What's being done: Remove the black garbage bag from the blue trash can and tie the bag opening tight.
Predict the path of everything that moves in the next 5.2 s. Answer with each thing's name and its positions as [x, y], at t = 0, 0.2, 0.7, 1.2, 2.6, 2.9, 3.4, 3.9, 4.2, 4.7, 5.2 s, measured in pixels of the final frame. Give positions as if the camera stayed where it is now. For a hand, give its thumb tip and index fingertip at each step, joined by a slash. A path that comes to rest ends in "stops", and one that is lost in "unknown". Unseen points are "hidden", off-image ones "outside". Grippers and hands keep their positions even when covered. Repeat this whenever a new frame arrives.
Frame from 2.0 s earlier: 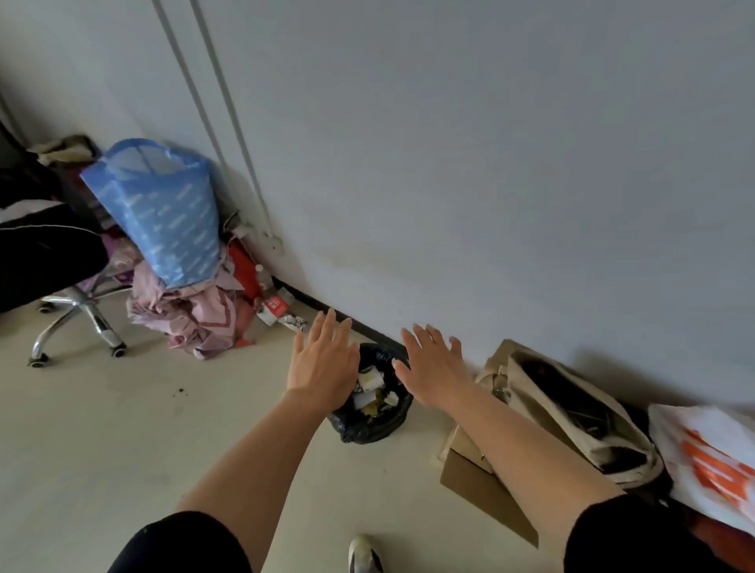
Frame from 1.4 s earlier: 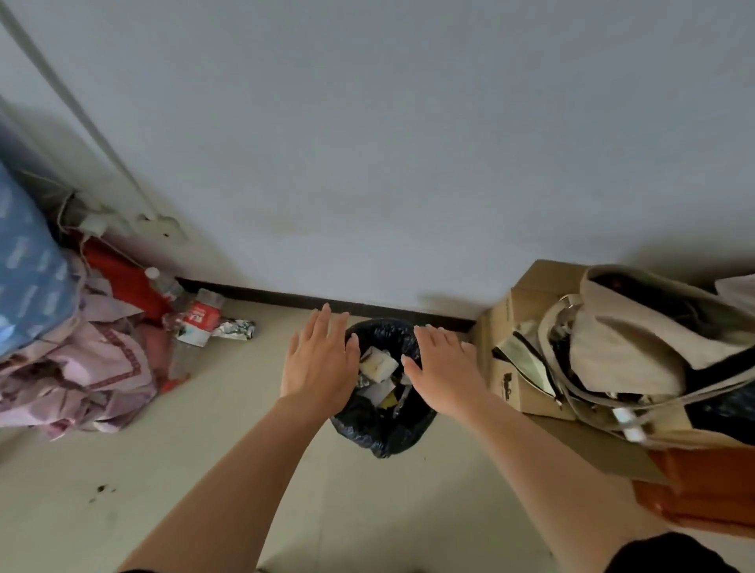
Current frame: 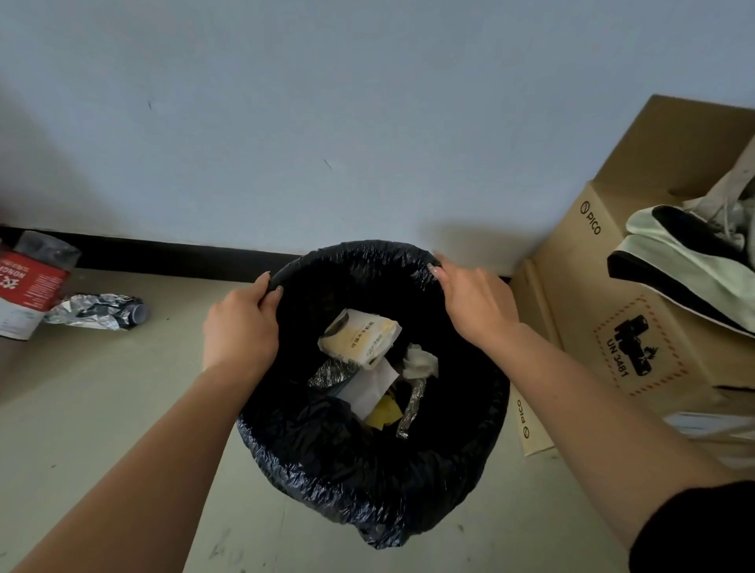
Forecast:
black garbage bag: [375, 388] [372, 384] [370, 381] [377, 350] [368, 392] [339, 367] [349, 366] [343, 359] [346, 368] [348, 359] [347, 361]
left hand: [276, 284]/[267, 267] [273, 283]/[264, 267] [264, 285]/[263, 280] [419, 412]/[389, 452] [383, 390]/[385, 380] [422, 497]/[366, 460] [385, 433]/[367, 442] [359, 457]/[354, 434] [281, 433]/[296, 404] [229, 360]/[149, 325] [229, 384]/[243, 327]
right hand: [437, 265]/[436, 250] [404, 279]/[398, 264] [389, 317]/[400, 343] [463, 384]/[521, 411] [429, 437]/[436, 442] [409, 396]/[411, 406] [406, 443]/[420, 435] [405, 414]/[421, 443] [388, 425]/[410, 428] [428, 417]/[494, 368] [505, 353]/[499, 369]

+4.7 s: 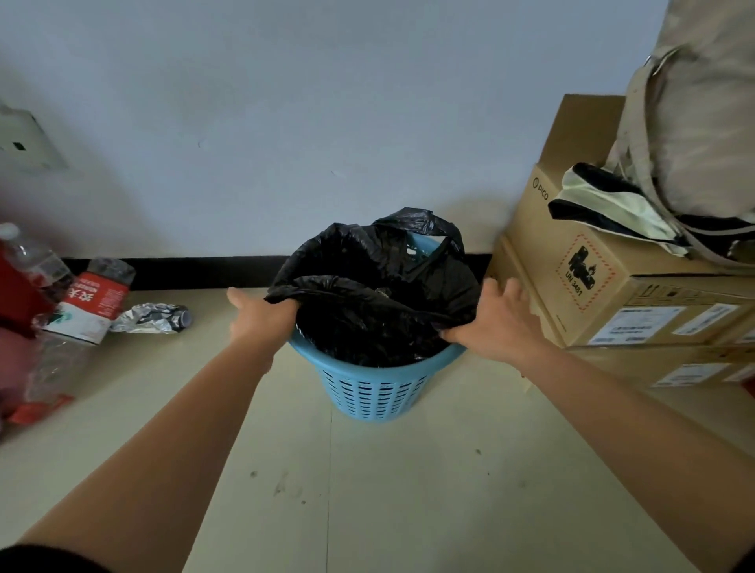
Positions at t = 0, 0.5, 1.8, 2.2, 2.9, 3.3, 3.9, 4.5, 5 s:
black garbage bag: [375, 295] [375, 294] [363, 296] [384, 291] [381, 280] [333, 184] [112, 325] [125, 415] [109, 448]
left hand: [292, 301]/[230, 288] [292, 321]/[295, 285] [282, 284]/[287, 286] [358, 274]/[350, 286] [335, 236]/[345, 240] [231, 105]/[270, 118] [27, 230]/[62, 237] [57, 350]/[61, 349] [21, 421]/[64, 358]
right hand: [438, 330]/[482, 294] [485, 272]/[483, 282] [408, 292]/[414, 287] [411, 279]/[425, 281] [424, 244]/[431, 246] [359, 83]/[360, 100] [142, 257]/[147, 261] [163, 347]/[194, 354] [139, 393]/[147, 388]

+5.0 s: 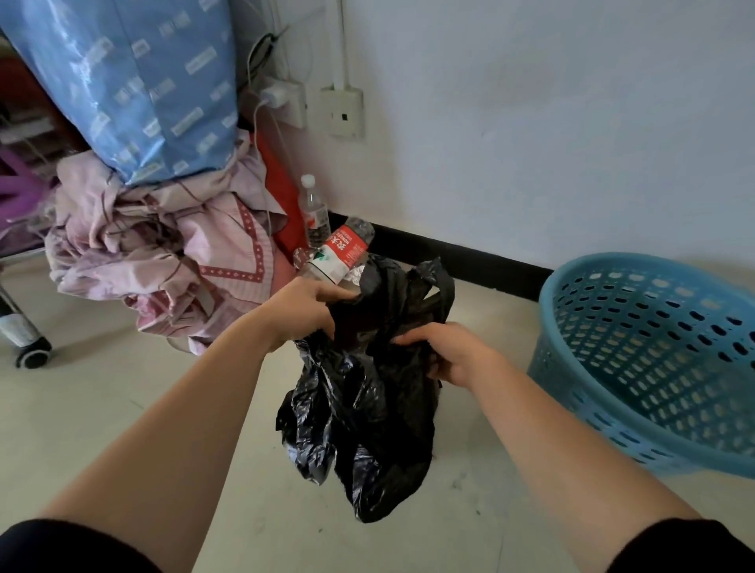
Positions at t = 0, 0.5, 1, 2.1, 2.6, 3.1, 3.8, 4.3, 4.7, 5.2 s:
black garbage bag: [368, 384] [406, 332] [413, 338] [414, 317] [414, 357] [435, 319] [431, 321] [437, 317] [435, 318] [422, 337]
left hand: [329, 336]/[360, 298] [340, 262]/[378, 261] [360, 347]/[347, 348] [357, 174]/[341, 152] [441, 233]/[402, 166] [297, 119]/[288, 133] [494, 254]/[440, 204] [470, 222]/[445, 263] [453, 219]/[446, 241] [430, 234]/[442, 243]
right hand: [397, 348]/[395, 345] [486, 276]/[523, 265] [461, 298]/[473, 283] [505, 174]/[513, 180] [484, 187]/[497, 182] [600, 123]/[600, 177] [480, 193]/[471, 183] [477, 194]/[483, 250] [483, 207]/[490, 233] [462, 241]/[468, 261]

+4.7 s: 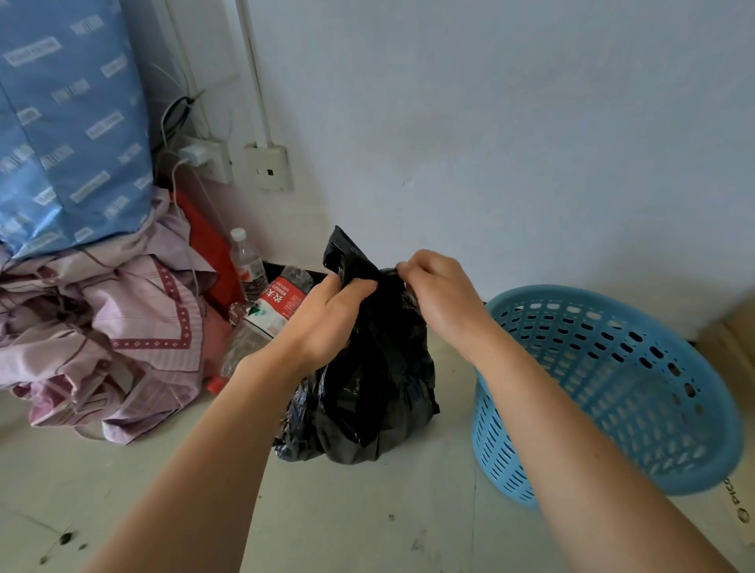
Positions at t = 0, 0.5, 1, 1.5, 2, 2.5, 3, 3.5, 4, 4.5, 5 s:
black garbage bag: [366, 378] [353, 401] [345, 412] [344, 424] [350, 432] [352, 427] [347, 428] [342, 443] [332, 446] [335, 431] [344, 438]
left hand: [373, 276]/[371, 296] [353, 292]/[367, 299] [344, 337]/[351, 316] [314, 330]/[329, 324] [338, 337]/[340, 327] [295, 314]/[320, 305] [221, 382]/[216, 382] [242, 361]/[252, 356] [294, 345]/[294, 359] [264, 362]/[260, 378] [270, 372]/[272, 387]
right hand: [401, 261]/[409, 287] [382, 299]/[390, 318] [362, 375]/[347, 332] [349, 360]/[357, 371] [356, 309]/[353, 314] [400, 312]/[389, 319] [443, 344]/[440, 341] [355, 376]/[355, 378] [360, 355]/[344, 367] [370, 357]/[371, 393] [396, 382]/[401, 419]

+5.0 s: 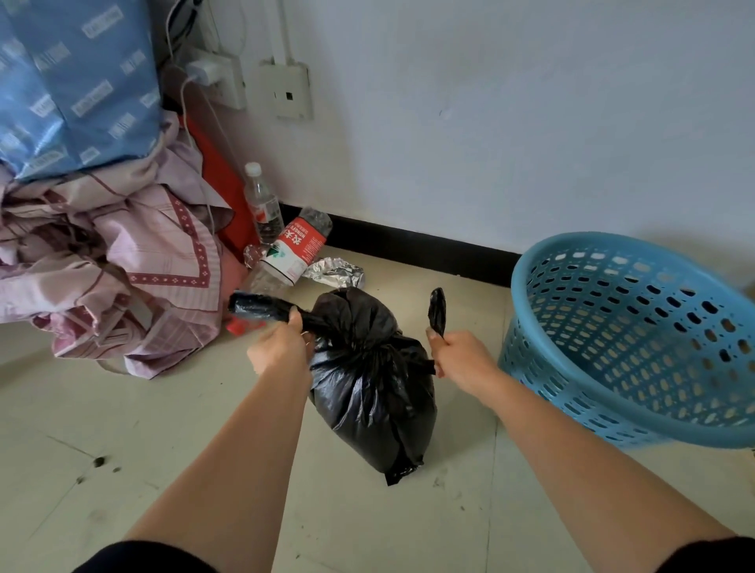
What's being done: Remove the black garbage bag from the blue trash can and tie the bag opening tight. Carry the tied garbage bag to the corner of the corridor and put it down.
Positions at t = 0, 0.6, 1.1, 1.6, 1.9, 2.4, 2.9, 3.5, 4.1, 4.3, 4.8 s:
black garbage bag: [374, 378] [404, 367] [419, 382] [409, 378] [393, 376] [476, 335] hidden hidden hidden hidden hidden
left hand: [297, 309]/[300, 324] [386, 303]/[391, 315] [425, 341]/[408, 333] [403, 335]/[392, 326] [392, 335]/[379, 319] [403, 282]/[393, 218] unknown
right hand: [428, 325]/[432, 362] [398, 237]/[395, 250] [382, 249]/[409, 276] [393, 215]/[405, 257] [396, 221]/[407, 253] [459, 36]/[495, 78] unknown

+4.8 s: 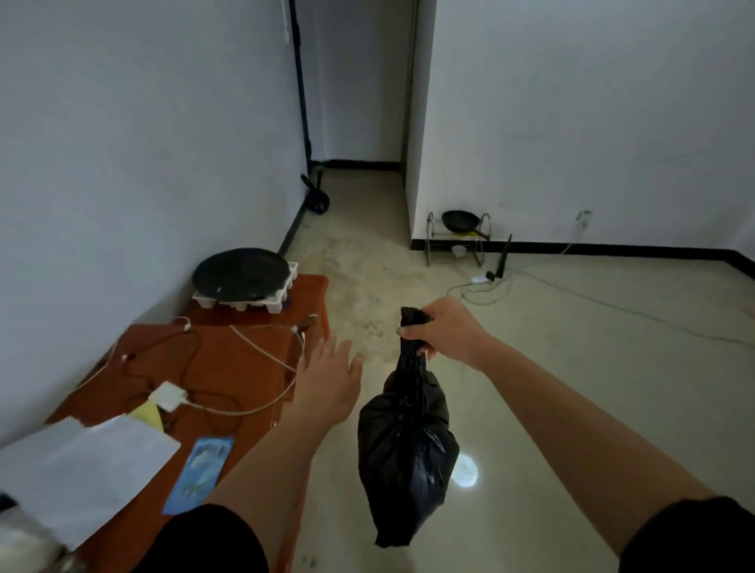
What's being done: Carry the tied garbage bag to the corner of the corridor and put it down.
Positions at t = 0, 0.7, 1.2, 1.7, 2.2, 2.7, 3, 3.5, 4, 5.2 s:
black garbage bag: [406, 447] [374, 213] [352, 165] [348, 136] [332, 122] [321, 130] [315, 143] [309, 168] [309, 178] [315, 144]
left hand: [356, 355]/[348, 340] [348, 187]/[343, 186] [338, 154]/[334, 156] [331, 128]/[328, 131] [322, 117]/[319, 118] [311, 128]/[307, 130] [306, 139]/[302, 140] [294, 160]/[294, 157] [294, 157]/[295, 157] [305, 136]/[298, 135]
right hand: [400, 329]/[415, 339] [369, 164]/[375, 170] [351, 135]/[355, 140] [341, 114]/[343, 118] [327, 108]/[328, 111] [316, 123]/[317, 126] [311, 137]/[313, 139] [308, 162]/[309, 164] [308, 175]/[308, 174] [308, 140]/[305, 142]

